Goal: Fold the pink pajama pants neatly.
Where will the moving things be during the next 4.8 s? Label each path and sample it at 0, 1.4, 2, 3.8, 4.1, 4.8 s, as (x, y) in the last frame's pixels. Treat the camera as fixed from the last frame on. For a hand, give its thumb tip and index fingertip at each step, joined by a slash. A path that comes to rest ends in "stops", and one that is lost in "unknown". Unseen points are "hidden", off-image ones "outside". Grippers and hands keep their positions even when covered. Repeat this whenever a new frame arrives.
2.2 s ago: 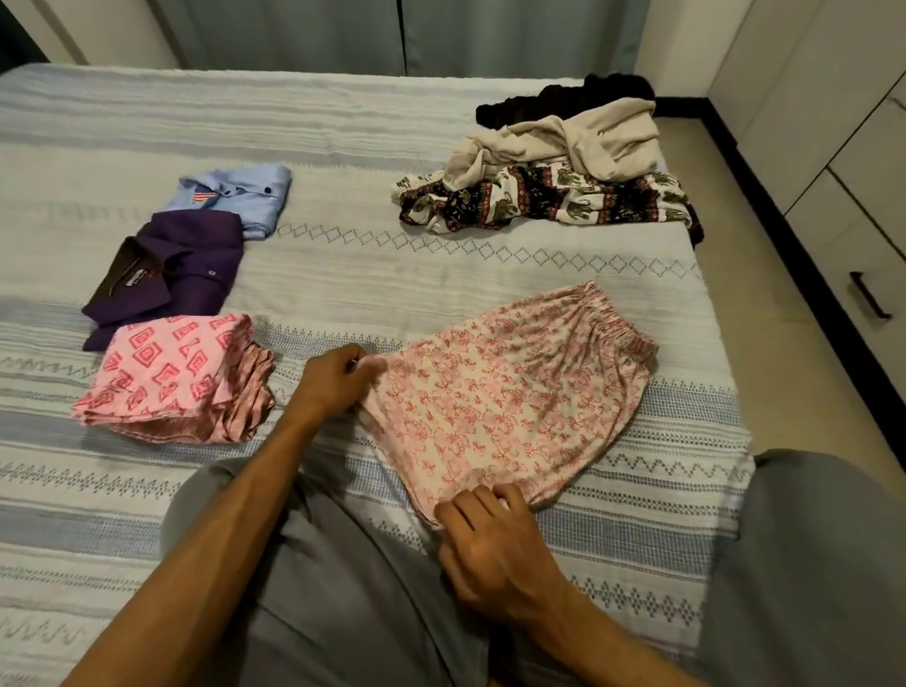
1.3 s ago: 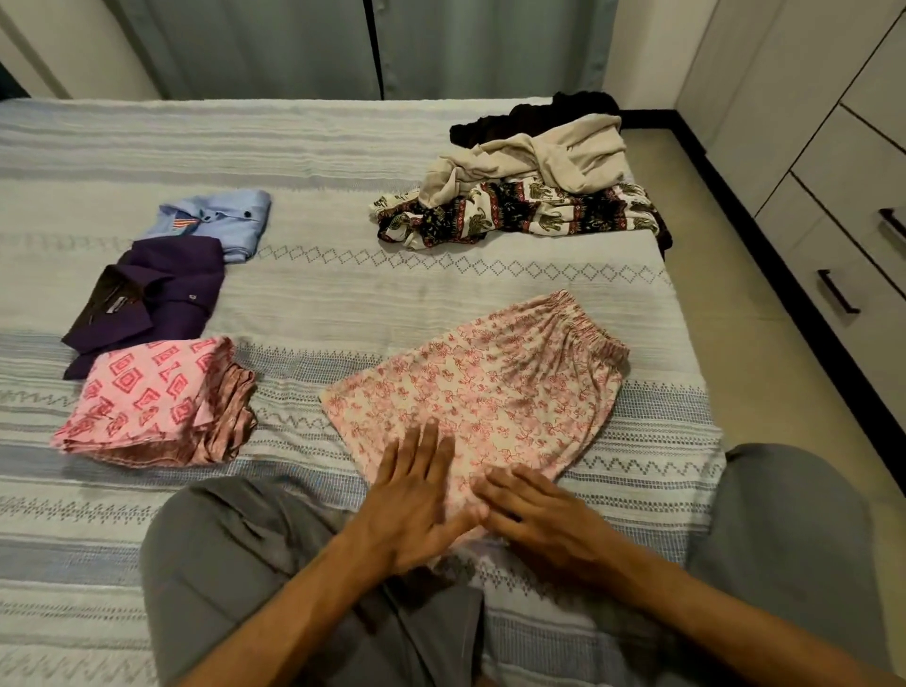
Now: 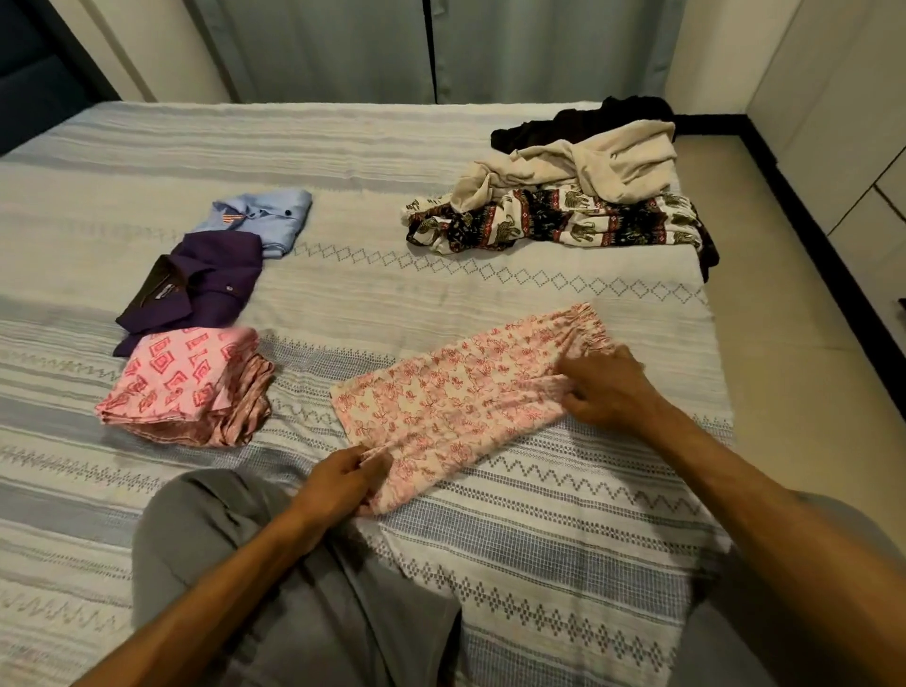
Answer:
pink floral pajama pants: (467, 401) (555, 358) (546, 381) (246, 284) (216, 368) (159, 388)
left hand: (389, 454)/(385, 478) (495, 341)/(501, 300) (522, 365)/(480, 341) unknown
right hand: (563, 391)/(565, 388) (506, 352)/(495, 353) (597, 344)/(601, 366) (151, 356)/(145, 318) (168, 434)/(164, 397) (242, 374)/(239, 325)

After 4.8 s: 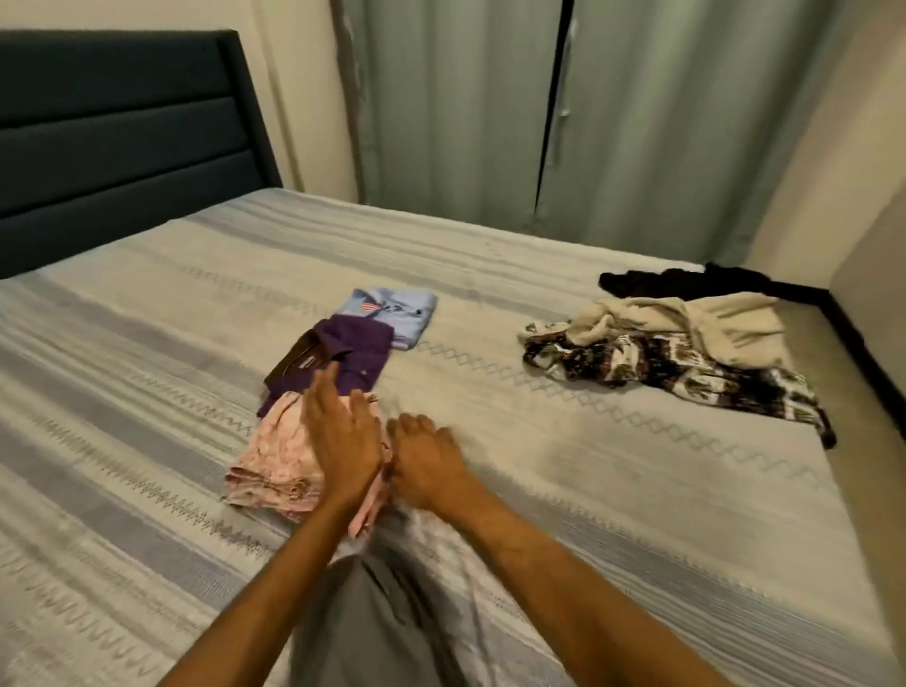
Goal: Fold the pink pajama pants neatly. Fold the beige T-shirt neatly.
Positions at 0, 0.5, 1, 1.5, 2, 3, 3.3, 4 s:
pink floral pajama pants: (286, 456) (300, 441) stops
beige T-shirt: (687, 322) (687, 322) (668, 346) (668, 268) (774, 245) (610, 465) (662, 386) (785, 357)
left hand: (354, 392)/(333, 367) (601, 358)/(588, 355) (603, 334)/(587, 315) (579, 209)/(597, 198) (587, 9)/(601, 23) (561, 535)/(569, 522) (589, 368)/(589, 358) (611, 64)/(619, 73)
right hand: (390, 471)/(394, 423) (681, 402)/(685, 386) (703, 343)/(711, 340) outside outside (776, 618)/(769, 599) outside outside

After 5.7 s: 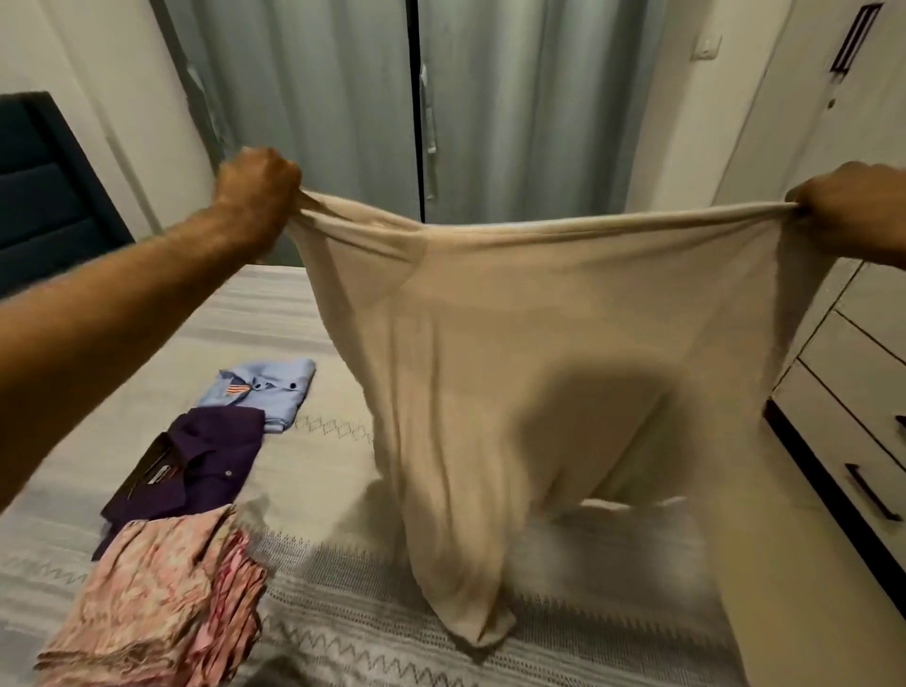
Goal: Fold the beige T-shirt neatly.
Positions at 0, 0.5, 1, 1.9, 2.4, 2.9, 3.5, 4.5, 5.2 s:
beige T-shirt: (545, 361) (540, 464) (534, 572) (544, 571) (630, 600) (609, 625) (528, 531) (515, 579) (523, 592)

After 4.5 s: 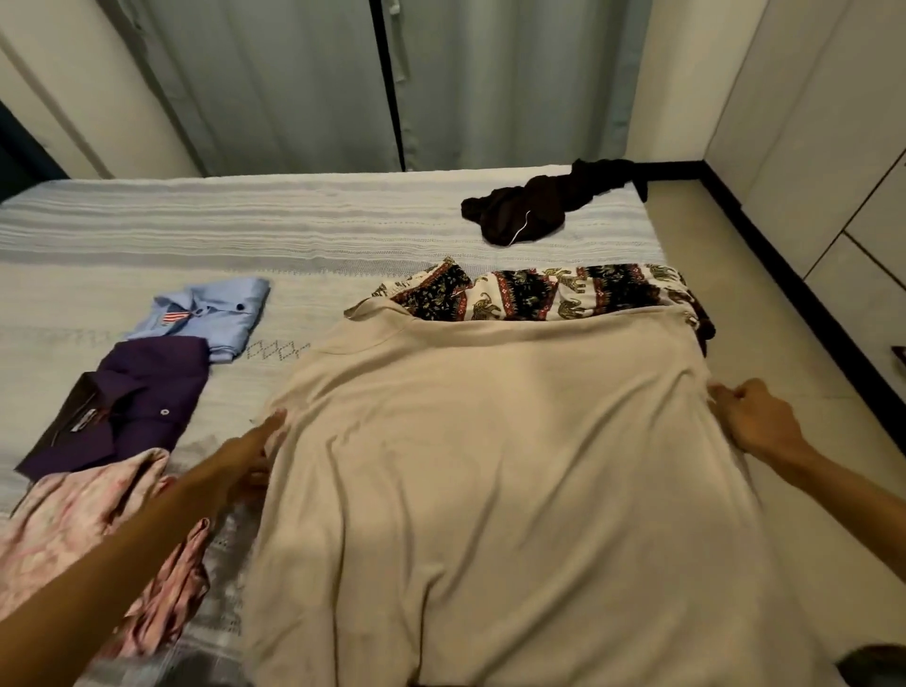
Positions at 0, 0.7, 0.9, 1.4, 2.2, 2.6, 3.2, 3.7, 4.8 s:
beige T-shirt: (510, 503) (514, 522) (506, 518) (493, 539) (503, 525) (515, 522) (500, 509) (460, 489) (503, 510)
left hand: (292, 416)/(270, 461) (229, 619)/(226, 638) (243, 621)/(249, 617) (221, 638)/(178, 661) (209, 600)/(206, 613) (259, 666)/(203, 621) (222, 549)/(186, 575) (272, 432)/(258, 421) (390, 667)/(372, 635)
right hand: (708, 384)/(731, 410) outside outside outside outside outside (695, 601)/(716, 572) (209, 566)/(215, 542) outside/(548, 648)

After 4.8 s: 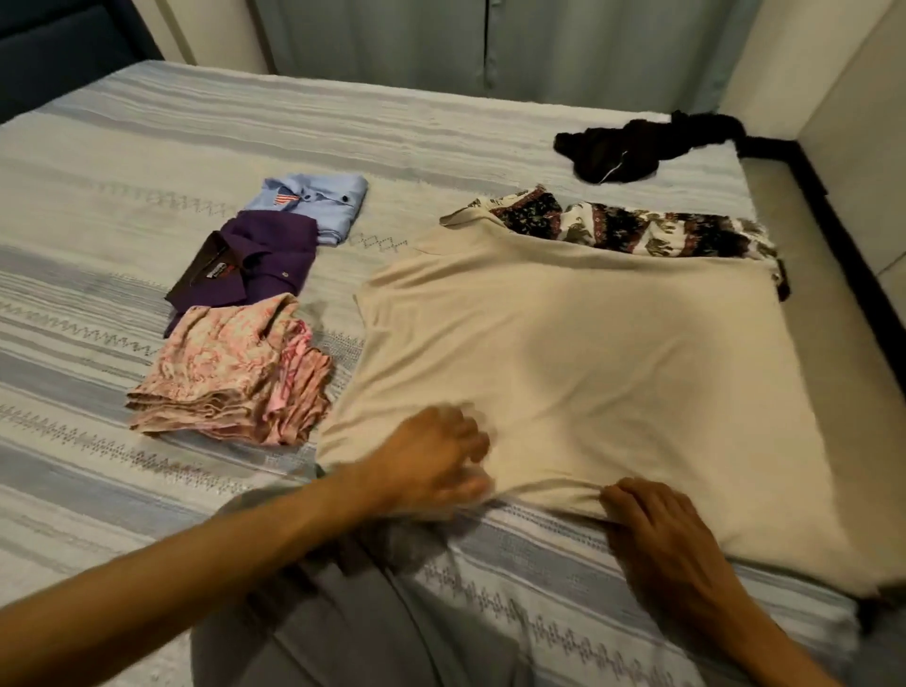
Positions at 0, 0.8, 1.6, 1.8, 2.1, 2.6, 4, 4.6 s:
beige T-shirt: (595, 382) (584, 377) (594, 340) (592, 339) (598, 342) (536, 329) (537, 336) (545, 335)
left hand: (489, 479)/(470, 460) (486, 481)/(500, 452) (509, 346)/(482, 360) (478, 317)/(465, 347) (360, 392)/(391, 369) (394, 351)/(388, 336) (332, 352)/(338, 333) (420, 317)/(396, 319)
right hand: (616, 528)/(610, 498) (823, 548)/(831, 557) (802, 392)/(803, 425) (808, 375)/(840, 375) (495, 437)/(462, 406) (444, 250)/(448, 276) (485, 296)/(480, 297) (483, 280)/(487, 295)

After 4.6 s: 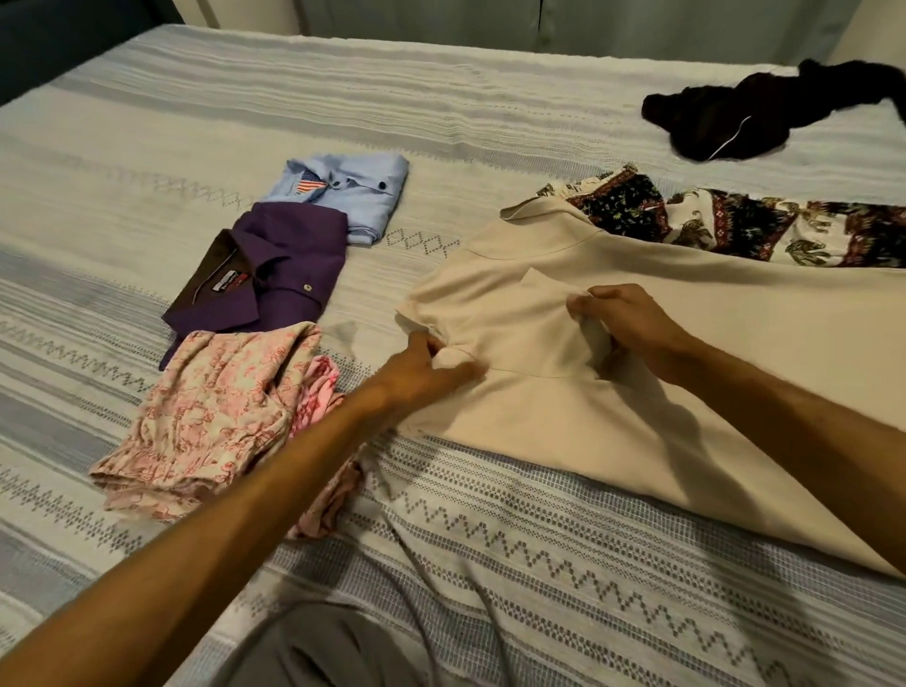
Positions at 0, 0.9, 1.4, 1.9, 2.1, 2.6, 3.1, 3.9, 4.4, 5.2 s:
beige T-shirt: (658, 382) (705, 389) (738, 393) (682, 410) (700, 410) (713, 423) (716, 429) (635, 395) (692, 411) (686, 421)
left hand: (487, 359)/(451, 352) (534, 463)/(519, 435) (595, 328)/(578, 322) (628, 260)/(629, 234) (605, 266)/(610, 248) (566, 350)/(598, 316) (534, 349)/(544, 320) (576, 410)/(568, 364) (525, 447)/(490, 415) (453, 274)/(435, 308)
right hand: (570, 302)/(574, 323) (519, 454)/(505, 395) (717, 331)/(717, 285) outside outside outside outside (471, 286)/(455, 277) (550, 423)/(529, 336) (751, 401)/(756, 393)

